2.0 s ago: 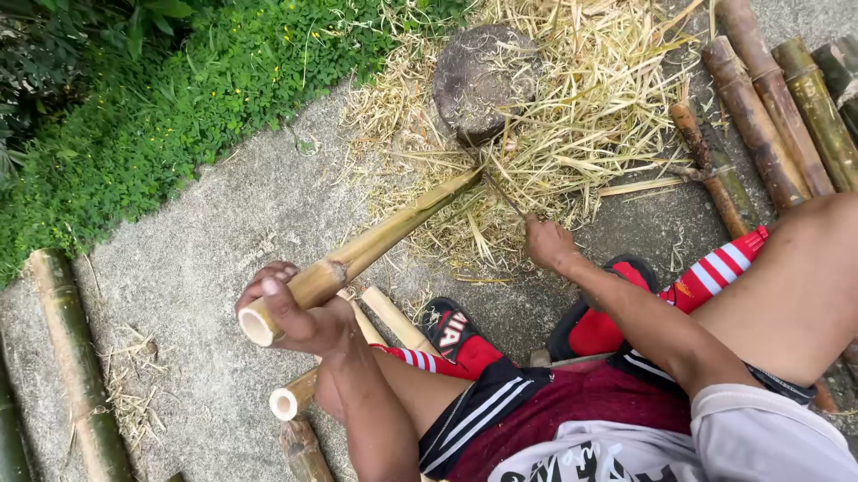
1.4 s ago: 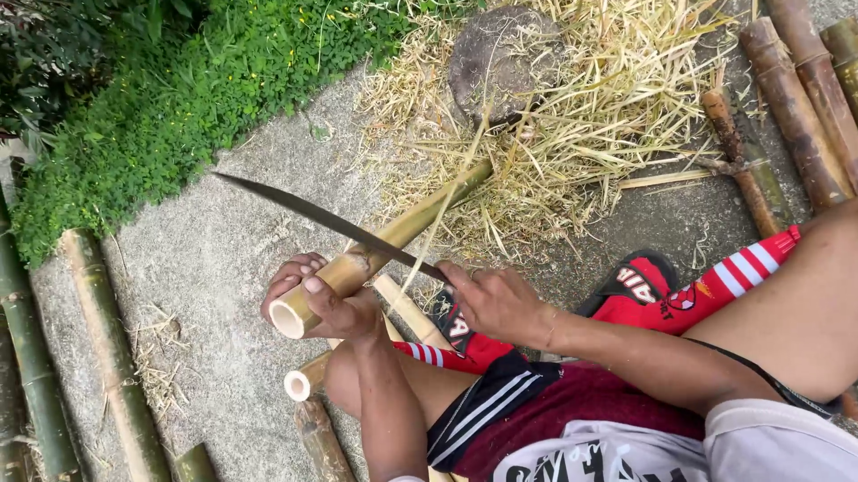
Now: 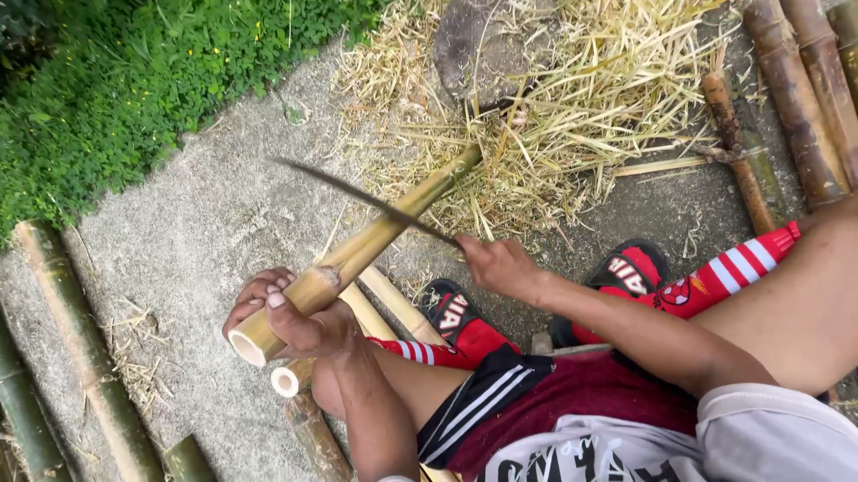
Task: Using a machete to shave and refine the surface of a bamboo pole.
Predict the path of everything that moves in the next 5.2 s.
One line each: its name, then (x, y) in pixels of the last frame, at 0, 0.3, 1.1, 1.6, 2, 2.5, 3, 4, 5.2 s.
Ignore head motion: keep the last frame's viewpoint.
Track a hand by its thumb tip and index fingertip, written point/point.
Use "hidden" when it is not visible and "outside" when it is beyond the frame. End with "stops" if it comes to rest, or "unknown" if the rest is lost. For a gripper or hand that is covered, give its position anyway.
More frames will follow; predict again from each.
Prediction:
partly shaved bamboo pole: (362, 250) (351, 244) (350, 248) (303, 274) (337, 250) (361, 249) (346, 253) (327, 250) (339, 247)
long dark machete: (382, 206) (380, 196) (405, 186) (463, 156) (504, 141) (339, 202) (390, 167) (479, 94) (453, 114)
left hand: (273, 297)/(250, 310) (260, 286)/(244, 299) (258, 290)/(242, 304) (138, 374)/(118, 392) (167, 304)/(139, 318) (195, 357)/(165, 327) (193, 343)/(151, 360) (132, 382)/(128, 390) (169, 351)/(140, 363)
right hand: (470, 242)/(460, 228) (469, 258)/(458, 236) (484, 239)/(476, 229) (519, 233)/(516, 222) (545, 223)/(542, 187) (472, 272)/(466, 240) (485, 233)/(482, 214) (541, 174)/(539, 168) (527, 178)/(529, 181)

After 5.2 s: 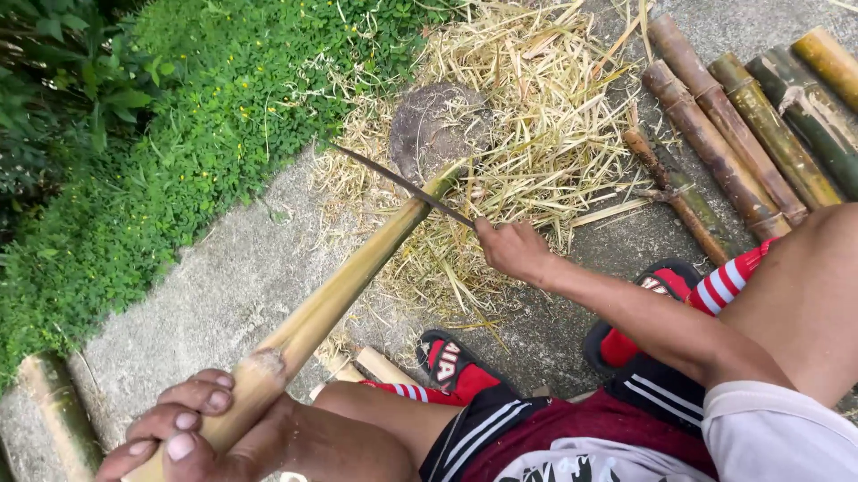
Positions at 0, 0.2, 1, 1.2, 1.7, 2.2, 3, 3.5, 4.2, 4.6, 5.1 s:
partly shaved bamboo pole: (316, 316) (313, 317) (318, 320) (316, 323) (306, 316) (299, 324) (299, 332) (303, 316) (309, 325) (300, 321) (291, 337)
long dark machete: (413, 189) (439, 179) (373, 207) (343, 258) (402, 187) (422, 188) (399, 198) (460, 192) (319, 264) (388, 200) (413, 199)
left hand: (168, 429)/(142, 444) (163, 425)/(139, 444) (187, 419)/(139, 453) (179, 416)/(134, 449) (163, 427)/(119, 458) (165, 421)/(127, 457) (166, 425)/(127, 454) (170, 424)/(133, 450) (179, 410)/(135, 452) (158, 412)/(125, 455) (150, 418)/(115, 461)
right hand: (486, 232)/(489, 235) (504, 223)/(506, 229) (456, 255)/(458, 247) (456, 274)/(455, 264) (476, 231)/(480, 239) (495, 236)/(495, 238) (477, 242)/(479, 244) (494, 225)/(494, 228) (441, 288)/(433, 272) (467, 244)/(463, 240) (488, 235)/(489, 236)

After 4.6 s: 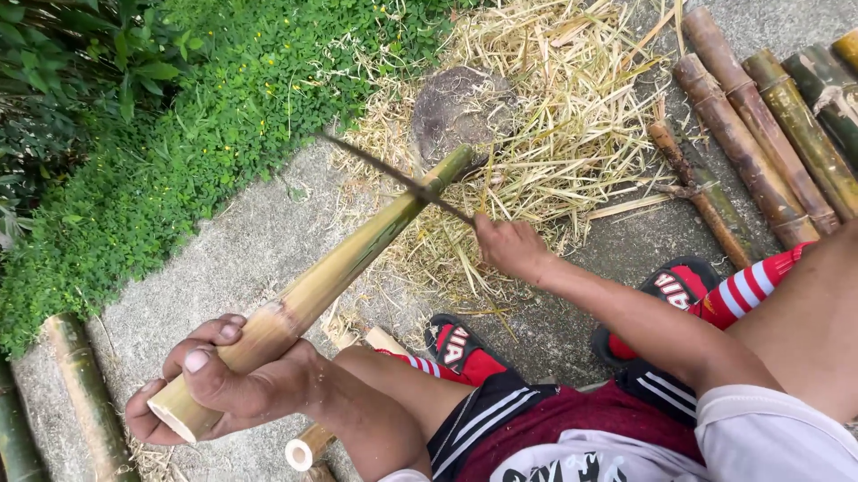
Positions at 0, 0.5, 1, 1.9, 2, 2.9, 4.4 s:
partly shaved bamboo pole: (322, 284) (311, 299) (313, 292) (327, 302) (329, 298) (329, 275) (331, 284)
long dark machete: (409, 183) (433, 187) (428, 183) (309, 273) (278, 286) (366, 206) (371, 216)
left hand: (184, 354)/(149, 392) (176, 359)/(139, 397) (170, 353)/(145, 392) (235, 380)/(191, 391) (235, 378)/(195, 388) (206, 384)/(168, 393) (209, 382)/(175, 391)
right hand: (484, 234)/(480, 230) (504, 227)/(505, 229) (500, 220)/(503, 221) (454, 320)/(452, 296) (449, 334)/(446, 310) (475, 256)/(480, 249) (475, 270)/(483, 264)

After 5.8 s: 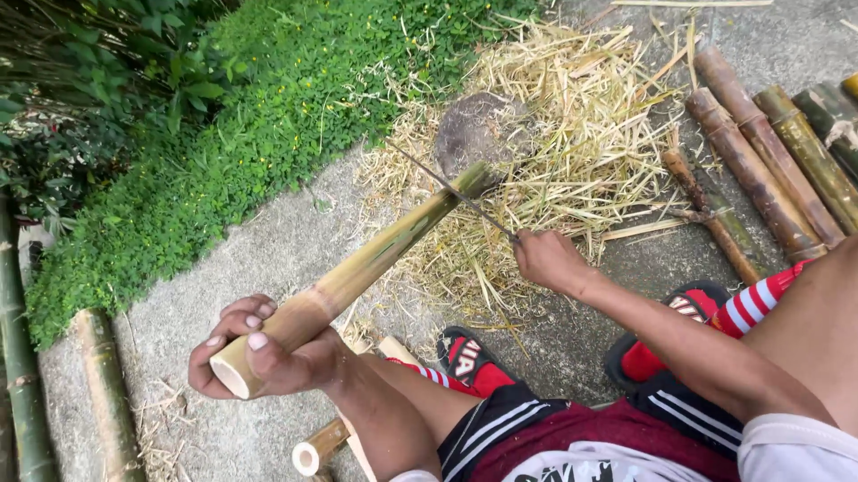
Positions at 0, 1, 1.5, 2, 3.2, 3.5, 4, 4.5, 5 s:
partly shaved bamboo pole: (353, 276) (355, 279) (350, 270) (353, 270) (368, 266) (363, 271) (371, 265) (377, 278) (366, 277)
long dark machete: (460, 195) (423, 203) (437, 197) (446, 192) (368, 220) (385, 225) (379, 218) (339, 257) (369, 246)
left hand: (253, 339)/(208, 349) (244, 342)/(210, 353) (236, 342)/(199, 355) (234, 331)/(198, 345) (279, 320)/(250, 329) (262, 329)/(236, 342) (244, 353)/(216, 362) (263, 341)/(228, 366) (242, 338)/(203, 366)
right hand: (521, 249)/(526, 256) (500, 257)/(504, 258) (509, 248)/(511, 254) (512, 247)/(514, 249) (476, 283)/(481, 276) (482, 286)/(488, 279) (486, 291)/(491, 282) (479, 322)/(484, 303) (484, 288)/(488, 284)

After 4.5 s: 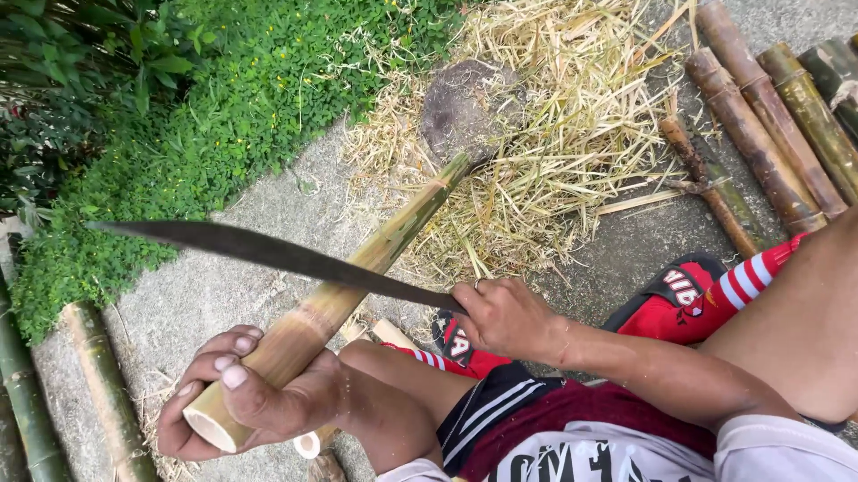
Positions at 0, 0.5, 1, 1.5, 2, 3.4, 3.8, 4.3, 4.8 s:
partly shaved bamboo pole: (343, 291) (332, 288) (317, 290) (313, 291) (316, 295) (326, 304) (320, 307) (323, 308) (328, 304)
long dark machete: (308, 264) (343, 247) (418, 186) (415, 188) (431, 198) (293, 300) (299, 294) (372, 238) (372, 243)
left hand: (218, 374)/(182, 403) (197, 371)/(157, 403) (176, 383)/(145, 407) (172, 380)/(140, 408) (172, 383)/(146, 403) (233, 389)/(190, 403) (227, 400)/(185, 410) (222, 388)/(180, 401) (238, 388)/(191, 393)
right hand: (461, 320)/(464, 300) (465, 282)/(469, 278) (485, 244)/(489, 247) (491, 245)/(493, 249) (496, 244)/(501, 248) (445, 333)/(444, 311) (453, 333)/(448, 310) (477, 300)/(479, 289) (479, 302)/(481, 293)

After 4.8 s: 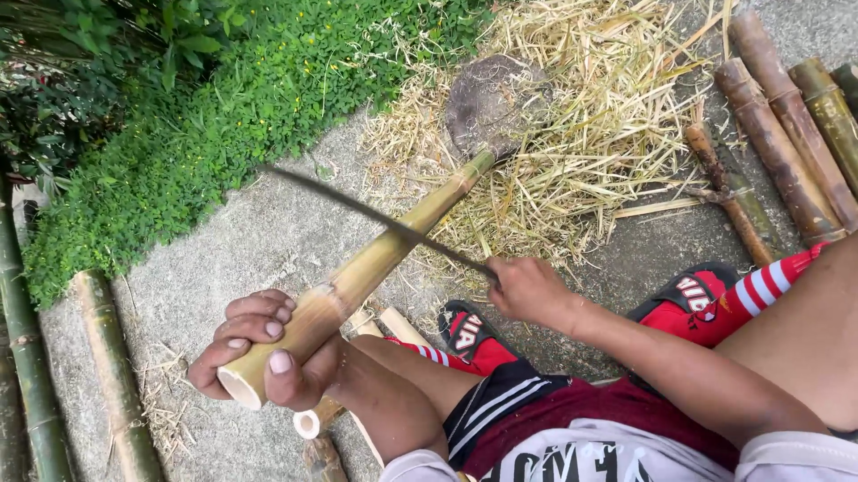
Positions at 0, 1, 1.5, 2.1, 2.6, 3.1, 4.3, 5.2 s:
partly shaved bamboo pole: (359, 276) (359, 278) (352, 275) (344, 280) (342, 287) (352, 287) stops
long dark machete: (394, 225) (420, 212) (427, 204) (478, 180) (512, 191) (296, 273) (388, 226) (401, 222)
left hand: (272, 351)/(226, 353) (276, 361)/(230, 357) (253, 348)/(208, 351) (236, 356)/(194, 366) (242, 360)/(194, 363) (253, 341)/(213, 362) (236, 348)/(202, 373) (231, 342)/(196, 380)
right hand: (497, 290)/(499, 280) (510, 274)/(509, 263) (519, 265)/(512, 257) (538, 245)/(535, 248) (560, 242)/(558, 240) (459, 326)/(464, 305) (489, 284)/(491, 272) (487, 294)/(489, 284)

